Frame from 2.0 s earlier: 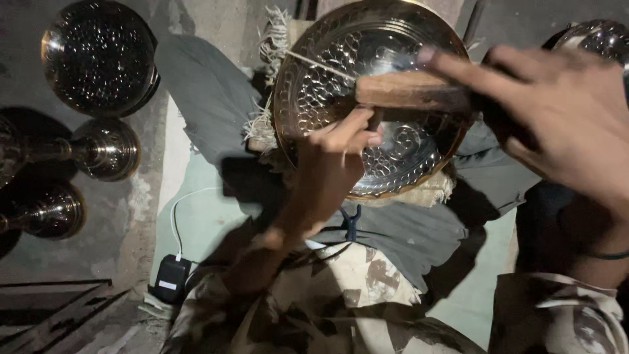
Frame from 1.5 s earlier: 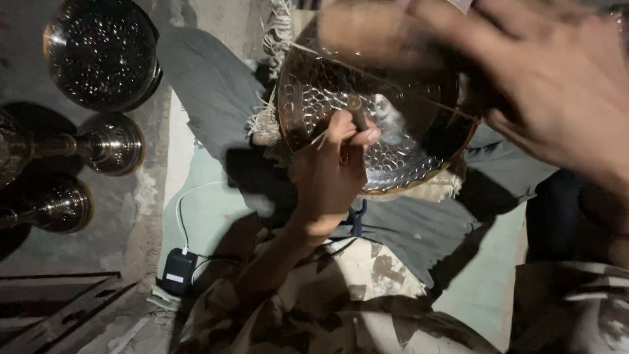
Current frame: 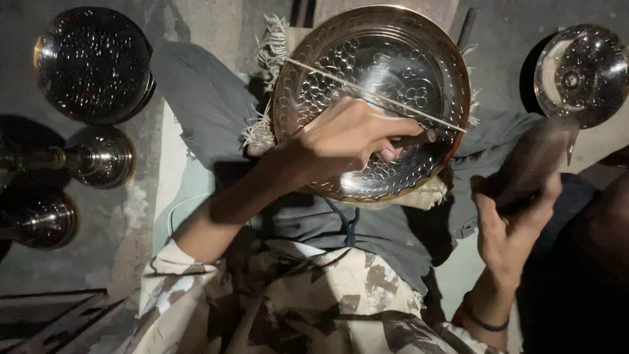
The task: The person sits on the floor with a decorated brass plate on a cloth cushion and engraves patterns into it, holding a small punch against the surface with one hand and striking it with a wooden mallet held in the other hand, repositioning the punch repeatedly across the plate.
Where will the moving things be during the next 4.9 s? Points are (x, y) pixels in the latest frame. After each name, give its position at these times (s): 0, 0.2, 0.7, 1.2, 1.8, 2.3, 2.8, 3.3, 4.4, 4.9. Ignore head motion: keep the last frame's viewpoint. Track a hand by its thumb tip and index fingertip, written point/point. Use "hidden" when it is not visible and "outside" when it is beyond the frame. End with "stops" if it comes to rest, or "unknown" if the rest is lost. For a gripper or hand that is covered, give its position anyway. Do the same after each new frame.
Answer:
wooden mallet: (531, 165) (525, 177) (515, 173) (445, 113) (423, 65) (471, 159) (546, 158) (430, 110) (509, 105) (545, 69)
small metal punch: (413, 140) (414, 142) (388, 121) (380, 123) (364, 121) (402, 134) (387, 123) (381, 129) (313, 152) (314, 144)
left hand: (395, 143)/(422, 124) (393, 144)/(422, 128) (379, 139)/(383, 131) (373, 126)/(380, 116) (352, 139)/(363, 120) (387, 145)/(419, 126) (372, 140)/(382, 128) (367, 138)/(383, 117) (331, 151)/(329, 147) (336, 146)/(332, 138)
right hand: (477, 188)/(533, 143) (484, 189)/(555, 156) (465, 175)/(504, 163) (491, 162)/(489, 91) (482, 129)/(430, 55) (491, 195)/(507, 160) (480, 191)/(560, 175) (482, 151)/(477, 63) (459, 149)/(503, 129) (468, 104)/(547, 74)

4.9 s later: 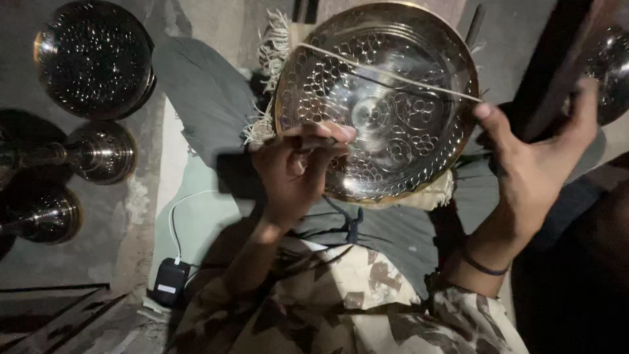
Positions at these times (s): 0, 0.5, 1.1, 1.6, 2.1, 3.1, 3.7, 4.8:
wooden mallet: (555, 69) (574, 114) (546, 189) (549, 135) (547, 92) (538, 153) (513, 146) (562, 156)
small metal punch: (316, 143) (302, 122) (382, 91) (393, 103) (403, 110) (432, 114) (439, 119) (426, 127)
left hand: (338, 145)/(334, 137) (328, 130)/(324, 110) (383, 102)/(406, 77) (383, 118)/(408, 82) (395, 135)/(410, 96) (418, 131)/(450, 85) (411, 120)/(453, 100) (392, 122)/(438, 104)
right hand: (474, 104)/(557, 73) (512, 125)/(609, 101) (492, 182)/(518, 185) (493, 143)/(554, 128) (501, 112)/(550, 77) (495, 153)/(545, 146) (528, 180)/(574, 156) (506, 182)/(538, 146)

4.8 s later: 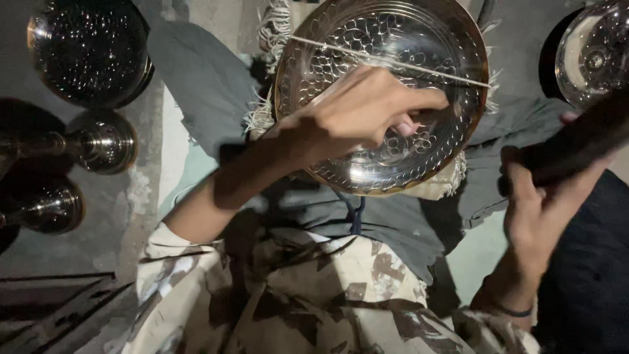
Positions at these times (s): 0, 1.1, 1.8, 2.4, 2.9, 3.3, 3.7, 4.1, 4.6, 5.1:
wooden mallet: (575, 143) (474, 66) (558, 149) (494, 182) (534, 187) (527, 145) (463, 112) (412, 80) (388, 73) (580, 139)
small metal punch: (432, 114) (371, 104) (438, 113) (444, 143) (438, 139) (424, 123) (395, 114) (378, 110) (365, 111) (389, 106)
left hand: (397, 110)/(445, 90) (362, 119)/(374, 101) (419, 122)/(448, 93) (424, 138)/(462, 123) (429, 137)/(458, 124) (395, 113)/(432, 105) (390, 116)/(401, 98) (378, 117)/(383, 101) (361, 122)/(360, 104) (392, 106)/(404, 89)
right hand: (514, 171)/(550, 133) (521, 119)/(491, 62) (516, 175)/(570, 153) (471, 201)/(556, 187) (473, 208)/(531, 163) (483, 175)/(560, 120) (490, 156)/(503, 86) (463, 120)/(444, 50) (458, 111)/(414, 20) (528, 141)/outside

